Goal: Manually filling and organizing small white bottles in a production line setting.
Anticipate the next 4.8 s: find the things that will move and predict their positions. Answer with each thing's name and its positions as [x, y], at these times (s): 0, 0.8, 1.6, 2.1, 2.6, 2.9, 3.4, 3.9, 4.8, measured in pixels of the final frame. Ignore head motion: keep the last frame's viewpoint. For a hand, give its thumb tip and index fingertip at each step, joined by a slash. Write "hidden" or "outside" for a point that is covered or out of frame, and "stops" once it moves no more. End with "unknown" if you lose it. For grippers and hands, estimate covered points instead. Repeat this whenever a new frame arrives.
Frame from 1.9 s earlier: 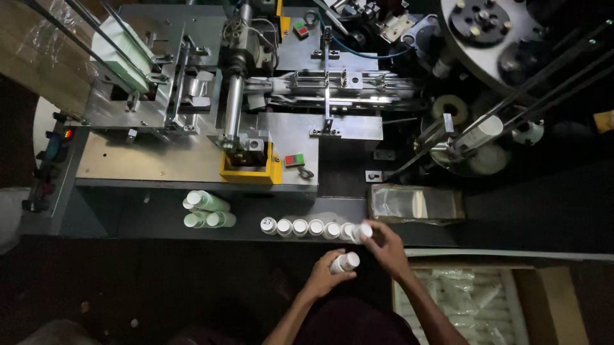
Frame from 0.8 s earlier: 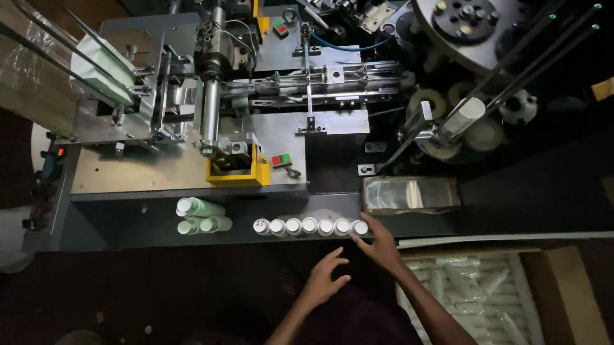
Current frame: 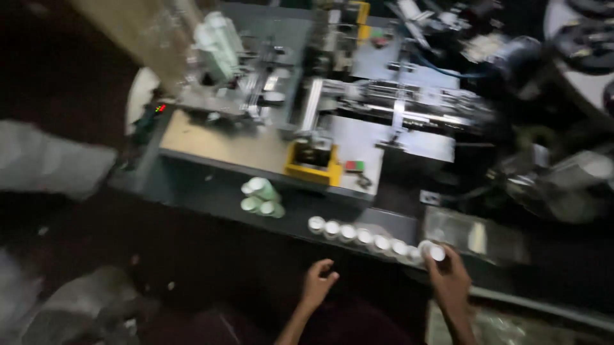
white paper cup stack: [251, 205] [251, 205] [240, 234] [273, 247] [384, 280] [427, 291] [404, 286] [434, 293] [431, 292]
white paper cup stack: [272, 209] [266, 198] [275, 216] [325, 235] [438, 273] [469, 282] [429, 260] stops
left hand: [336, 274]/[331, 261] [266, 209]/[252, 205] [256, 238]/[245, 230] [279, 261]/[274, 240] [396, 292]/[379, 261] [434, 305]/[427, 283] [405, 298]/[396, 282] [434, 309]/[429, 291] [432, 305]/[428, 286]
right hand: [428, 256]/[441, 245] [257, 203]/[257, 188] [267, 223]/[268, 206] [302, 246]/[308, 227] [408, 285]/[420, 261] [436, 305]/[449, 282] [424, 271]/[432, 256] [429, 268]/[442, 247] [430, 268]/[437, 251]

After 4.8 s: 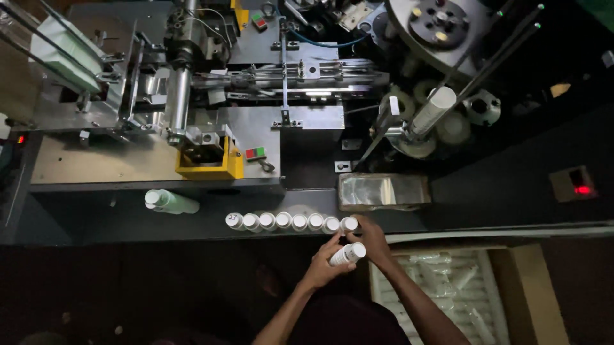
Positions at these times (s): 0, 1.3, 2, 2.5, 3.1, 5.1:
white paper cup stack: [347, 255] [364, 225] [368, 222] [365, 225] [360, 217] [360, 217]
left hand: [352, 266]/[348, 250] [354, 268]/[351, 246] [359, 261]/[352, 243] [360, 271]/[356, 253] [365, 269]/[365, 250] [189, 202]/[170, 190]
right hand: [347, 233]/[350, 216] [358, 233]/[366, 217] [372, 240]/[378, 227] [361, 234]/[367, 211] [374, 227]/[383, 211] unknown

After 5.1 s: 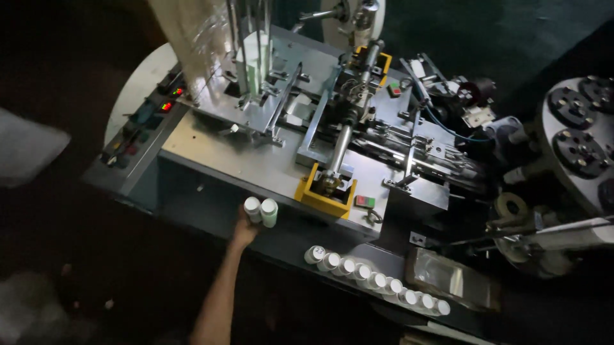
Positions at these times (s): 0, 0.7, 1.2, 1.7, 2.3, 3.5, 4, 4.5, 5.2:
white paper cup stack: [439, 308] [439, 308] [439, 308] [439, 308] [439, 308] [439, 308] [415, 313] [424, 320] [424, 324]
clear plastic sleeve: hidden hidden [495, 294] [479, 294] [435, 303] [431, 324] [410, 317] [420, 323] [421, 329]
left hand: [264, 221]/[253, 203] [273, 237]/[256, 220] [293, 330]/[286, 325] [388, 332]/[378, 308] [418, 299]/[410, 302] [422, 317]/[421, 317] [399, 306]/[392, 306] [410, 313]/[406, 315] [409, 319]/[408, 323]

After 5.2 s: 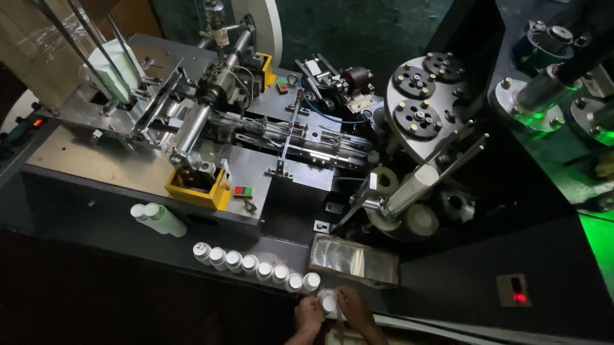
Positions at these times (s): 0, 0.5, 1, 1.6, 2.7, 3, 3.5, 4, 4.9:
white paper cup stack: [328, 303] [330, 306] [348, 313] [338, 311] hidden hidden hidden hidden hidden
white paper cup stack: [311, 282] [311, 282] [311, 282] [311, 282] [311, 282] [311, 282] [311, 282] [311, 282] [347, 327]
clear plastic sleeve: [329, 309] [331, 309] [354, 318] [341, 319] hidden hidden hidden hidden hidden
clear plastic sleeve: hidden hidden hidden hidden [323, 274] [304, 287] [300, 312] [322, 300] [345, 325]
left hand: [320, 302]/[320, 307] [320, 296]/[318, 299] [326, 297]/[330, 298] [340, 325]/[336, 324] [320, 276]/[314, 267] [301, 274]/[300, 282] [309, 283]/[303, 285] [309, 291]/[311, 292] [322, 291]/[332, 302]
right hand: [336, 292]/[336, 291] [334, 312]/[333, 311] [336, 323]/[332, 329] [332, 333]/[337, 317] [333, 285]/[334, 273] [319, 286]/[322, 268] [308, 307]/[306, 309] [329, 278]/[324, 278] [327, 291]/[317, 293]

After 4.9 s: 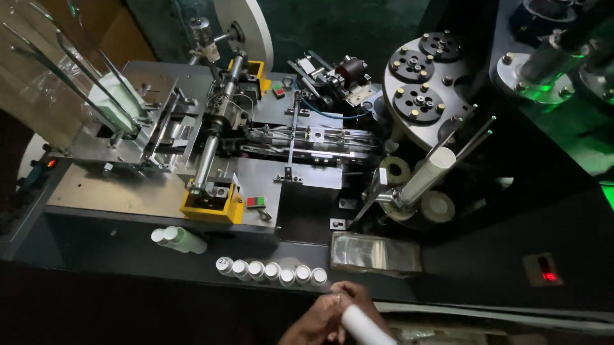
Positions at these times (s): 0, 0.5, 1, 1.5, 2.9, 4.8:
clear plastic sleeve: hidden hidden [366, 252] [331, 281] [300, 304] [330, 299]
left hand: [335, 295]/[347, 304] [339, 311]/[338, 308] [328, 319]/[326, 313] [336, 315]/[335, 261] [288, 282]/[290, 298] [328, 312]/[336, 307]
right hand: [340, 293]/[332, 296] [358, 338]/[355, 319] [361, 254]/[364, 253] [336, 296]/[340, 291] [312, 303]/[314, 290] [330, 284]/[324, 285]

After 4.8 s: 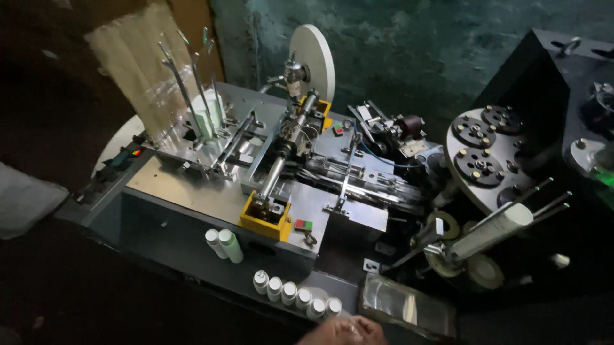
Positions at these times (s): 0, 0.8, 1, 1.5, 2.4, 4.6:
clear plastic sleeve: hidden [390, 298] [396, 304] [343, 301] [328, 341] hidden
left hand: [360, 341]/[368, 339] outside/[320, 339] outside/[323, 344] [340, 299]/[336, 299] [328, 321]/[322, 325] [342, 328]/[340, 326]
right hand: [356, 317]/[348, 318] [390, 302]/[389, 303] [390, 306]/[393, 308] [354, 328]/[347, 303] outside unknown

